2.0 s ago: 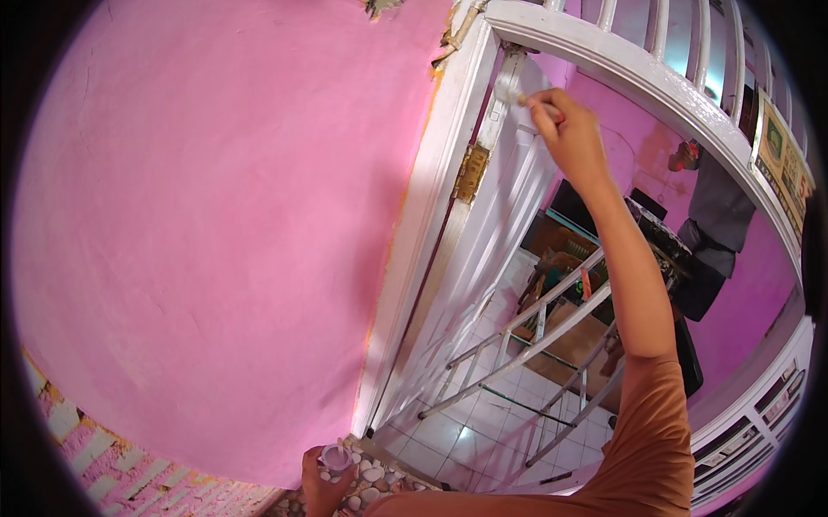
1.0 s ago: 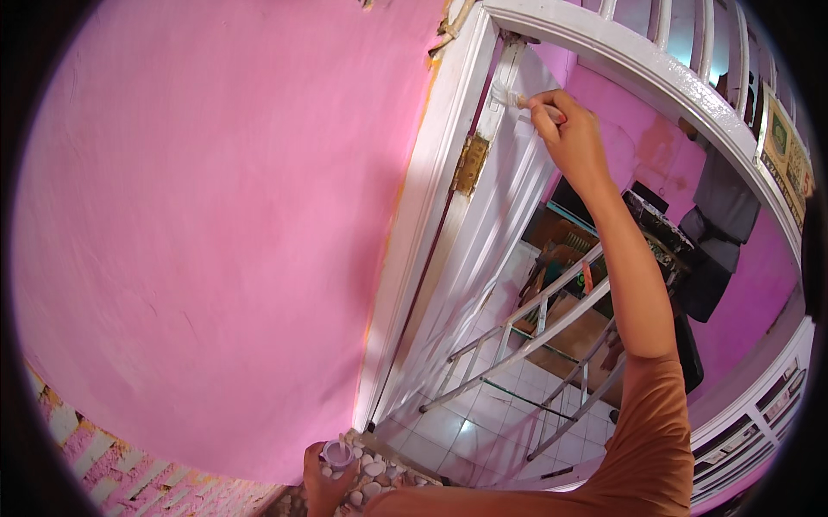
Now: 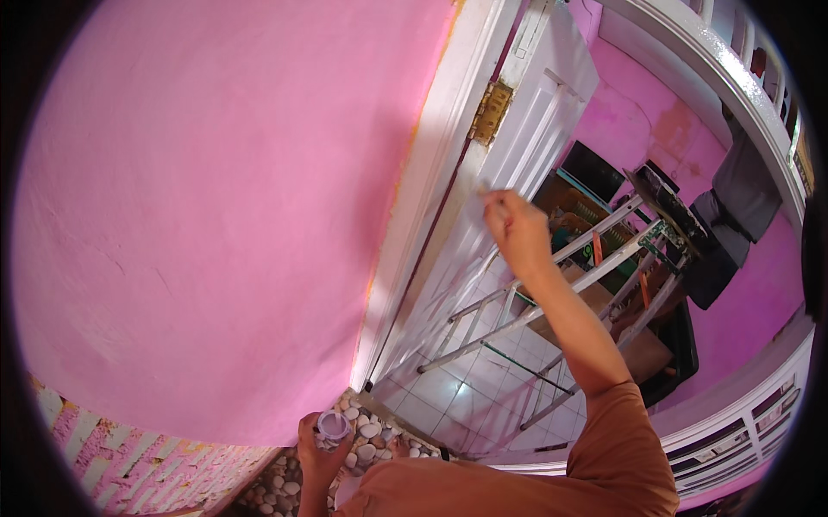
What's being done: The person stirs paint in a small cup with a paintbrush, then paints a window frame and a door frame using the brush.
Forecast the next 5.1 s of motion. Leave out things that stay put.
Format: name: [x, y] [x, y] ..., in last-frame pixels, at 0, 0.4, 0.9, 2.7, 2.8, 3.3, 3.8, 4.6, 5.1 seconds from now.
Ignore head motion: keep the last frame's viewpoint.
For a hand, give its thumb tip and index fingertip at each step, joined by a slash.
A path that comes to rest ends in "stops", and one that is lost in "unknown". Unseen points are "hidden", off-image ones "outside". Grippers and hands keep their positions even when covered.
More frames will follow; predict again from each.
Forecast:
small wooden-handled paintbrush: [484, 196] [477, 218] [452, 250] [444, 275] [441, 277] [441, 278] [448, 247] [450, 252] [471, 226]
right hand: [491, 202]/[495, 196] [478, 220]/[485, 218] [454, 255]/[461, 252] [451, 282]/[448, 271] [448, 287]/[445, 277] [445, 280]/[443, 279] [447, 250]/[453, 248] [449, 273]/[444, 263] [473, 237]/[469, 226]

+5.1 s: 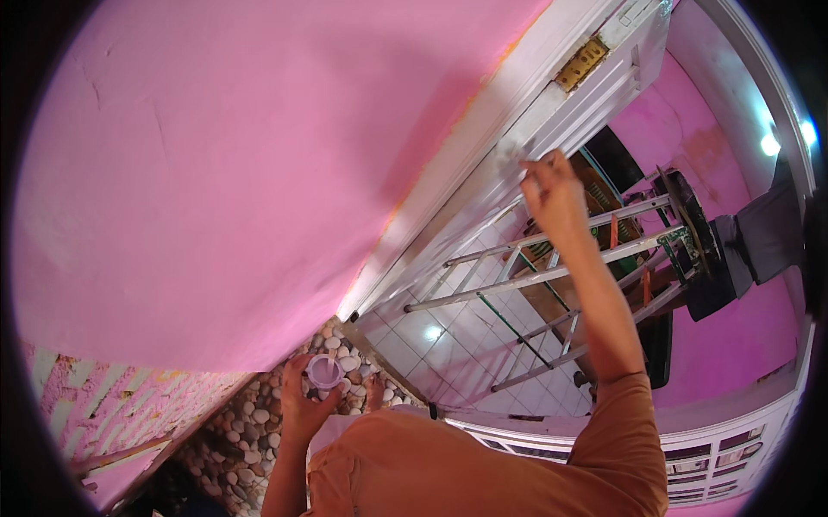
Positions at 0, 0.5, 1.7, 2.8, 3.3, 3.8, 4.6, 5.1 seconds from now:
small wooden-handled paintbrush: [527, 168] [500, 207] [440, 249] [427, 257] [424, 262] [428, 267] [419, 260] [418, 267]
small plastic paint cup with stir stick: [323, 374] [323, 376] [322, 384] [323, 391] [340, 393] [352, 400] stops
left hand: [338, 387]/[311, 358] [339, 390]/[310, 361] [337, 398]/[307, 371] [337, 403]/[307, 376] [355, 404]/[325, 379] [368, 408]/[337, 388] [367, 409]/[334, 395] [364, 409]/[332, 393]
right hand: [526, 180]/[524, 168] [504, 220]/[507, 207] [441, 254]/[446, 253] [427, 262]/[432, 263] [425, 267]/[431, 267] [431, 275]/[431, 266] [425, 272]/[422, 265] [423, 272]/[423, 269]

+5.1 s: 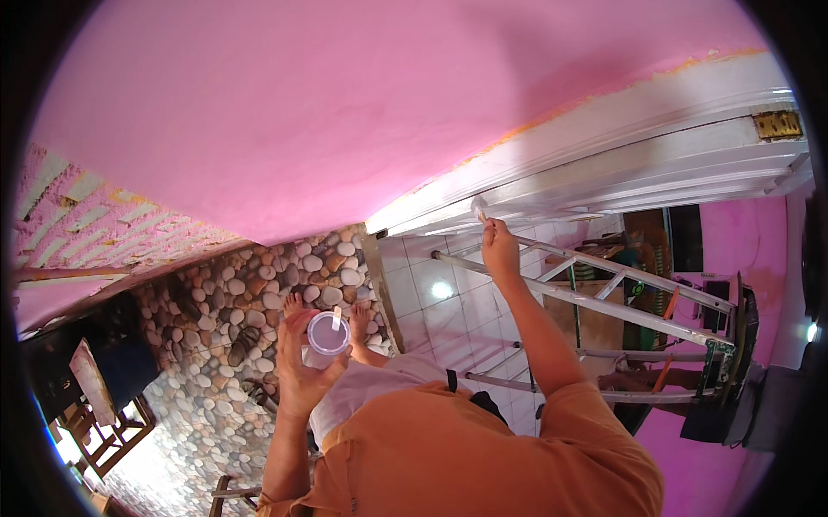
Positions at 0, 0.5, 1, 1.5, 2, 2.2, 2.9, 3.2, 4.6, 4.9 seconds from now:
small wooden-handled paintbrush: [483, 217] [460, 224] [449, 225] [445, 227] [440, 227] [452, 225] [476, 232] [422, 237] stops
small plastic paint cup with stir stick: [327, 336] [329, 334] [332, 330] [337, 329] [341, 327] [338, 325] [341, 318] [337, 320] [337, 303] [336, 281]
left hand: [344, 347]/[314, 311] [344, 349]/[314, 311] [344, 345]/[319, 304] [347, 344]/[325, 302] [352, 342]/[334, 301] [348, 341]/[329, 299] [352, 334]/[338, 292] [346, 335]/[332, 293] [341, 315]/[335, 287] [337, 291]/[335, 268]
right hand: [486, 225]/[487, 222] [461, 231]/[466, 222] [445, 233]/[452, 228] [443, 232]/[448, 229] [437, 231]/[443, 227] [445, 232]/[454, 226] [475, 249]/[483, 238] [423, 242]/[418, 244] [424, 243]/[429, 240] [424, 233]/[429, 232]

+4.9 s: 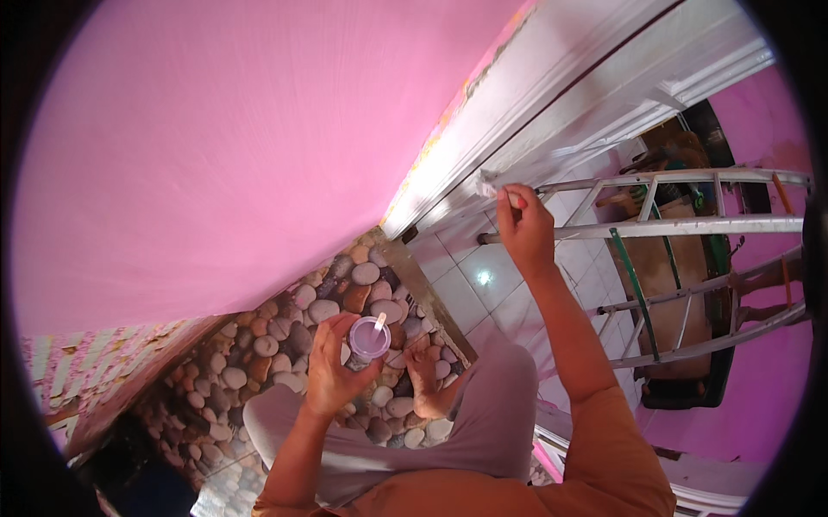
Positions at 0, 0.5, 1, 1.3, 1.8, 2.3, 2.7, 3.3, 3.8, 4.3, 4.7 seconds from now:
small wooden-handled paintbrush: [501, 194] [554, 159] [580, 130] [490, 192] [515, 180] [508, 175] [470, 220] [459, 220] [450, 220] [449, 215] [442, 218]
small plastic paint cup with stir stick: [369, 340] [375, 310] [365, 312] [361, 310] [356, 311] [352, 307] [351, 304] [352, 306] [349, 310] [355, 312] [346, 315]
left hand: [378, 354]/[357, 317] [382, 325]/[366, 295] [373, 328]/[355, 296] [371, 326]/[352, 295] [366, 326]/[345, 295] [362, 323]/[342, 293] [361, 319]/[341, 289] [362, 322]/[342, 292] [359, 326]/[339, 296] [363, 328]/[343, 296] [356, 329]/[336, 299]
right hand: [501, 195]/[506, 191] [554, 156]/[556, 153] [578, 134]/[585, 132] [481, 212]/[485, 203] [511, 188]/[518, 181] [505, 182]/[511, 172] [469, 230]/[470, 223] [461, 232]/[463, 219] [452, 228]/[456, 219] [449, 224]/[454, 214] [442, 228]/[446, 219]

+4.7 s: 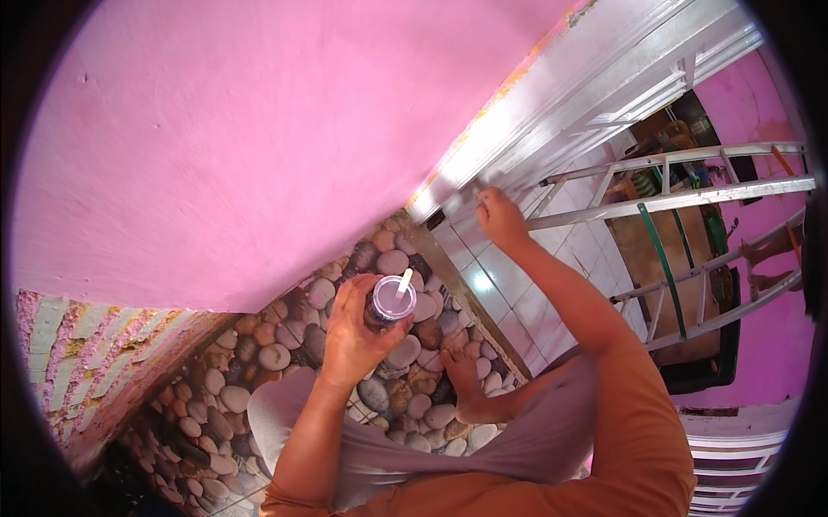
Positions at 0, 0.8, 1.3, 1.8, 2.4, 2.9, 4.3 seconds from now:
small wooden-handled paintbrush: [481, 191] [483, 189] [482, 194] [551, 154] [538, 175] [573, 156] [461, 212]
small plastic paint cup with stir stick: [392, 300] [387, 299] [380, 299] [388, 284] [392, 286] [388, 284] [370, 293]
left hand: [405, 318]/[379, 279] [399, 319]/[373, 280] [394, 318]/[368, 280] [400, 303]/[375, 268] [404, 302]/[381, 266] [403, 302]/[380, 266] [382, 313]/[357, 276]
right hand: [482, 203]/[485, 192] [477, 199]/[483, 191] [479, 203]/[484, 194] [550, 171]/[555, 160] [537, 186]/[543, 177] [575, 162]/[576, 151] [466, 213]/[470, 205]

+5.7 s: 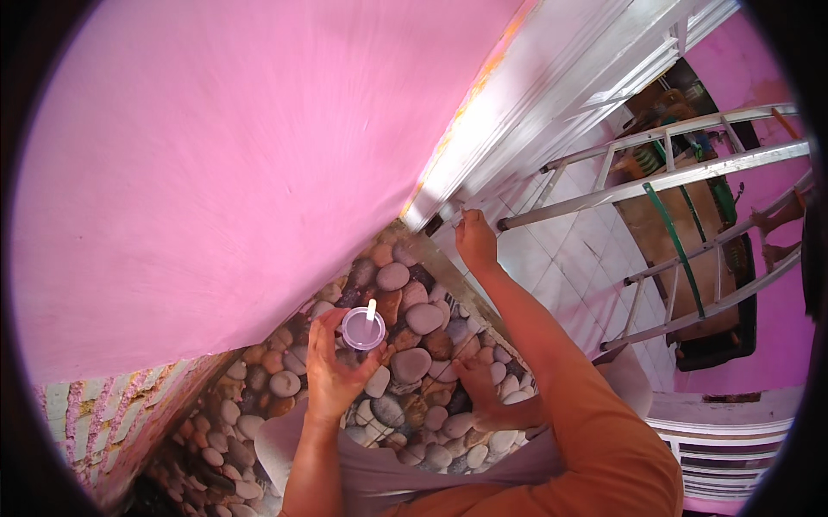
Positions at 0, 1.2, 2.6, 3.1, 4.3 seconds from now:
small wooden-handled paintbrush: [458, 218] [693, 65] hidden hidden hidden
small plastic paint cup with stir stick: [362, 330] [368, 348] hidden hidden hidden
left hand: [380, 348]/[347, 312] [396, 364]/[352, 326] unknown
right hand: [462, 222]/[466, 214] [695, 71]/[697, 68] unknown

